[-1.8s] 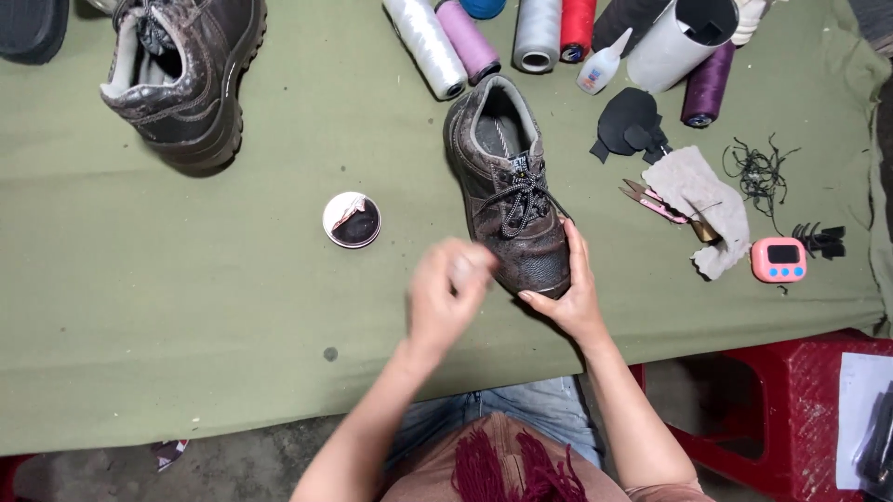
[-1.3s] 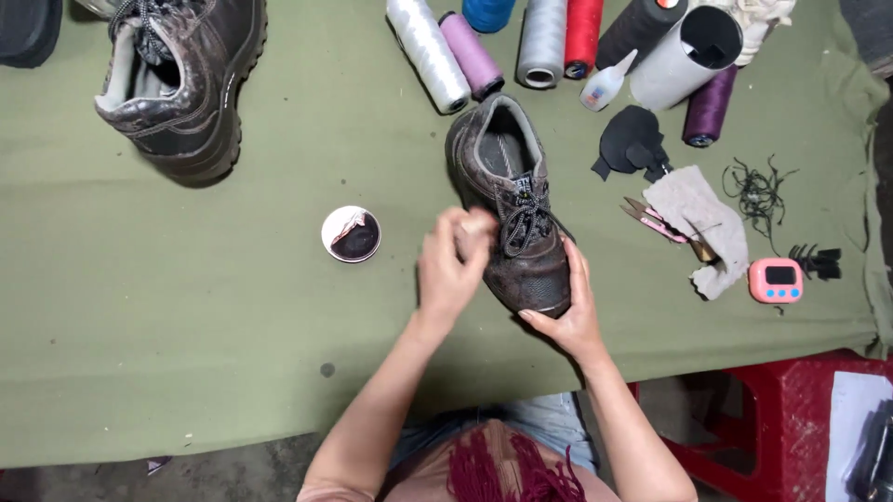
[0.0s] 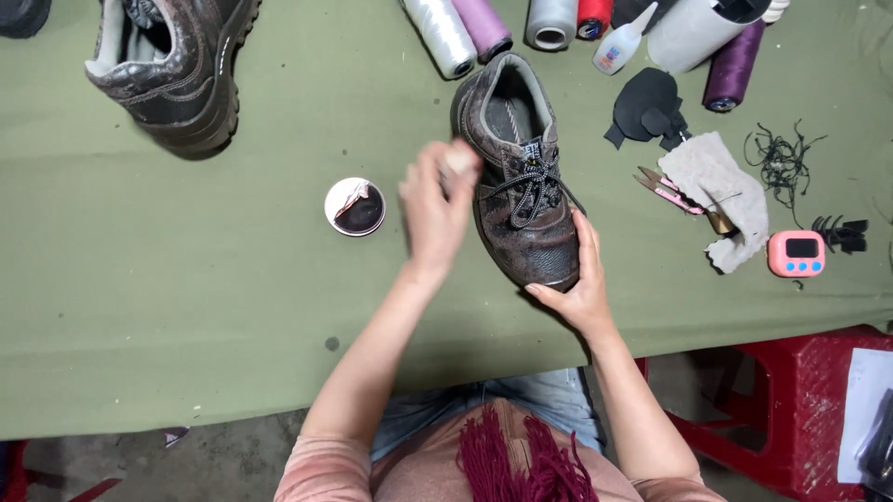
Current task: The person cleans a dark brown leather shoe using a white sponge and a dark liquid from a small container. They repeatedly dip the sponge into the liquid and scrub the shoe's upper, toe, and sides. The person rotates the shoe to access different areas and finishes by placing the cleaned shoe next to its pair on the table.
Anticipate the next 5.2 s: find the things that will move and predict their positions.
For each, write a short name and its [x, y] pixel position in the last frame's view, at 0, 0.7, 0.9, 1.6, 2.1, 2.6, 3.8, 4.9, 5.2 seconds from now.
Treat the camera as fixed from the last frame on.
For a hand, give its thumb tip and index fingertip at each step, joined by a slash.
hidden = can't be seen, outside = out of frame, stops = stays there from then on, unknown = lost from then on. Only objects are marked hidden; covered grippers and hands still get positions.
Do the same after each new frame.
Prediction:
dark brown leather shoe: [519, 174] [521, 179] [522, 174] [520, 176] [520, 178] [526, 178] [545, 198] [558, 194] [556, 193]
white sponge: [458, 165] [468, 189] [482, 221] [491, 272] [527, 285] [585, 268] [607, 228] [614, 279] [603, 292]
left hand: [472, 173]/[445, 150] [477, 207]/[461, 178] [485, 232]/[474, 209] [504, 277]/[488, 255] [517, 300]/[538, 234] [542, 210]/[529, 135] [535, 217]/[514, 193] [571, 319]/[518, 223] [569, 317]/[517, 222]
right hand: [525, 289]/[577, 212] [523, 289]/[576, 214] [525, 288]/[577, 214] [521, 270]/[584, 218] [557, 327]/[596, 256] [581, 282]/[598, 259] [628, 241]/[602, 219] [598, 284]/[623, 264] [579, 291]/[605, 279]

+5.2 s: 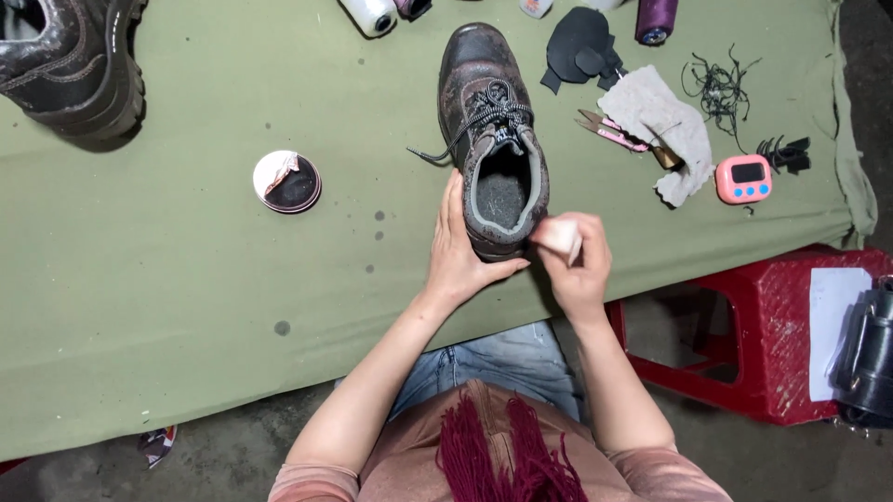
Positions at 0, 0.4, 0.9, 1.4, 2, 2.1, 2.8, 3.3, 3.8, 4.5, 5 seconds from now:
dark brown leather shoe: [494, 139] [493, 145] [491, 143] [489, 144] [489, 144] [489, 144] [486, 140] [524, 130] [465, 130] stops
white sponge: [557, 237] [580, 226] [562, 259] [544, 258] [580, 214] [572, 216] [505, 253] [585, 225] [545, 220] [513, 216] [479, 256]
left hand: [525, 268]/[458, 175] [523, 269]/[460, 176] [517, 273]/[458, 177] [515, 273]/[460, 177] [514, 274]/[460, 177] [513, 274]/[460, 177] [504, 274]/[462, 179] [468, 192]/[494, 178] [442, 214]/[418, 165] stops
right hand: [533, 240]/[556, 224] [565, 230]/[584, 221] [549, 261]/[566, 250] [528, 255]/[538, 247] [568, 217]/[575, 207] [562, 215]/[571, 205] [483, 262]/[497, 241] [558, 222]/[570, 226] [535, 234]/[538, 212] [502, 221]/[524, 194] [471, 261]/[471, 255]

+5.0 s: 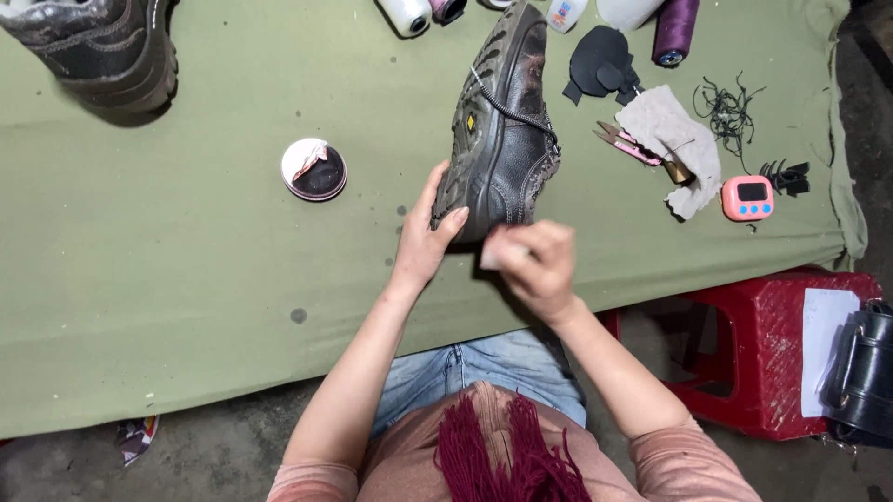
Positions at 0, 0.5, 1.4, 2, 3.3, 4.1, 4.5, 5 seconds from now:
dark brown leather shoe: [502, 128] [502, 130] [502, 116] [514, 112] [490, 92] [490, 92] [500, 91] [500, 89]
white sponge: [502, 252] [478, 287] [536, 137] [581, 106] [368, 195] [513, 135] [522, 171] [521, 132]
left hand: [468, 207]/[445, 158] [466, 208]/[444, 160] [466, 211]/[445, 161] [464, 214]/[443, 163] [363, 247]/[337, 230] [378, 241]/[357, 217] [476, 241]/[432, 187] [474, 240]/[436, 188]
right hand: [494, 257]/[495, 251] [479, 305]/[475, 282] [549, 145]/[547, 110] [567, 113]/[586, 81] [371, 209]/[365, 166] [492, 139]/[515, 115] [514, 180]/[527, 153] [505, 143]/[523, 118]

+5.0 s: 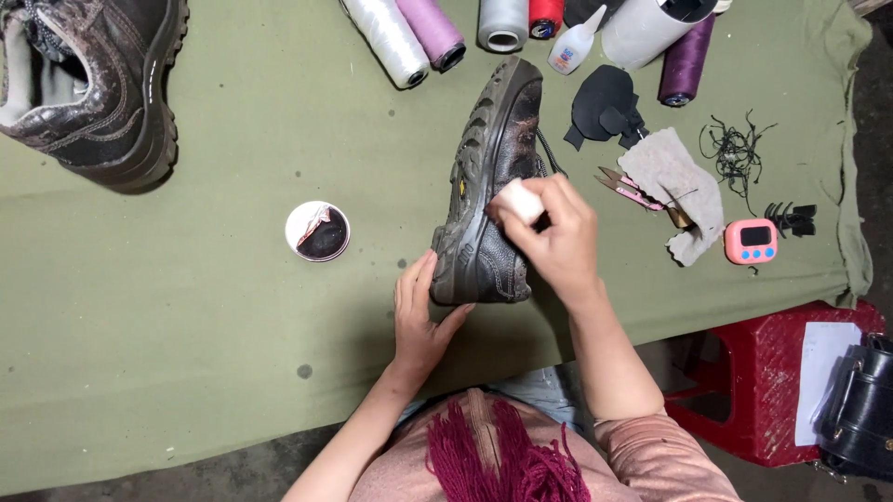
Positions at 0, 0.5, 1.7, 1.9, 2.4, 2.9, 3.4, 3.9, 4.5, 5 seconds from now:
white sponge: [516, 204] [523, 194] [543, 208] [523, 241] [501, 193] [538, 211] [524, 177] [522, 256] [551, 205] [528, 230]
right hand: [501, 213]/[518, 191] [508, 203]/[529, 182] [537, 219]/[543, 193] [520, 249]/[511, 227] [504, 198]/[493, 174] [539, 220]/[541, 193] [522, 188]/[525, 155] [527, 256]/[508, 241] [542, 216]/[553, 184] [513, 247]/[522, 207]

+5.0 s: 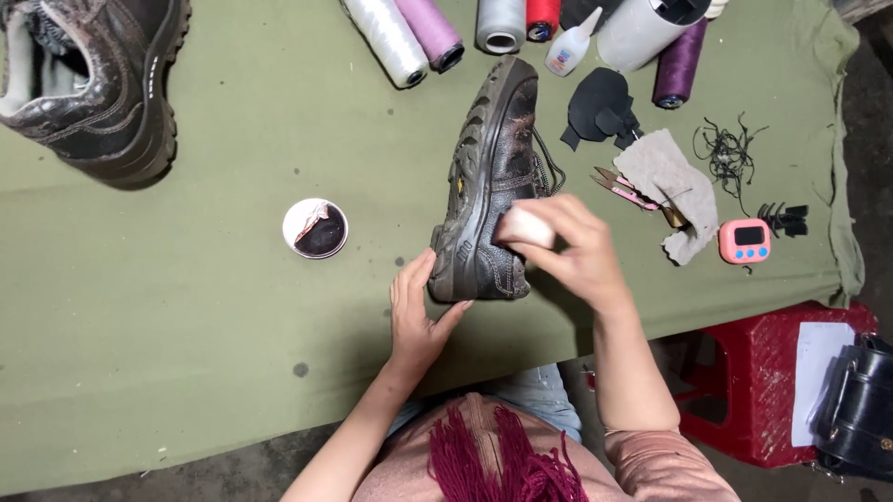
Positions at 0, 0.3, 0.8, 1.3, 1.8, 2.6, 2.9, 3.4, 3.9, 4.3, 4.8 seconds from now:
dark brown leather shoe: [490, 181] [492, 181] [496, 178] [492, 181] [495, 181] [497, 184] [494, 187] [522, 216] [527, 205] [481, 170] [486, 169]
white sponge: [525, 229] [548, 191] [571, 70] [521, 158] [545, 218] [601, 221] [550, 212] [575, 274] [575, 240] [534, 184] [358, 228]
left hand: [469, 300]/[432, 253] [470, 300]/[433, 255] [465, 299]/[431, 256] [468, 299]/[433, 254] [470, 301]/[432, 256] [469, 302]/[432, 256] [469, 304]/[433, 257] [437, 287]/[412, 241] [453, 275]/[422, 220] [441, 263]/[400, 230] [414, 317]/[414, 304]
right hand: [509, 246]/[519, 206] [532, 206]/[551, 175] [560, 81]/[573, 45] [509, 168]/[510, 132] [535, 234]/[536, 199] [598, 218]/[591, 204] [564, 209]/[545, 198] [579, 280]/[564, 266] [572, 240]/[573, 233] [540, 180]/[528, 171] [357, 242]/[348, 209]

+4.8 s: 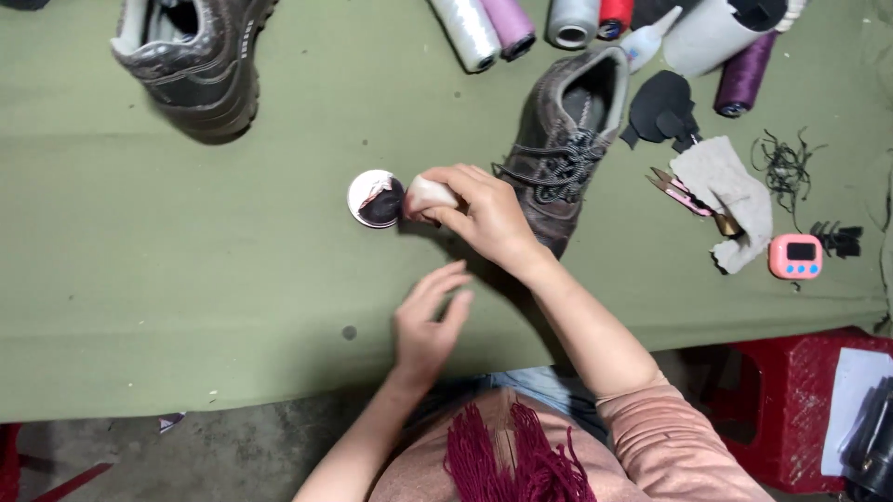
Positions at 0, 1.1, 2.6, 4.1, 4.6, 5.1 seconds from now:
white sponge: [428, 198] [622, 249] [598, 239] [629, 212] [611, 232] [620, 218]
left hand: [468, 292]/[470, 279] [543, 286]/[513, 220] [542, 282]/[519, 230] [560, 282]/[527, 225] [551, 282]/[528, 226] [549, 282]/[528, 227]
right hand: [425, 211]/[423, 178] [626, 258]/[649, 229] [581, 241]/[611, 223] [639, 208]/[638, 187] [590, 232]/[615, 210] [603, 220]/[629, 199]

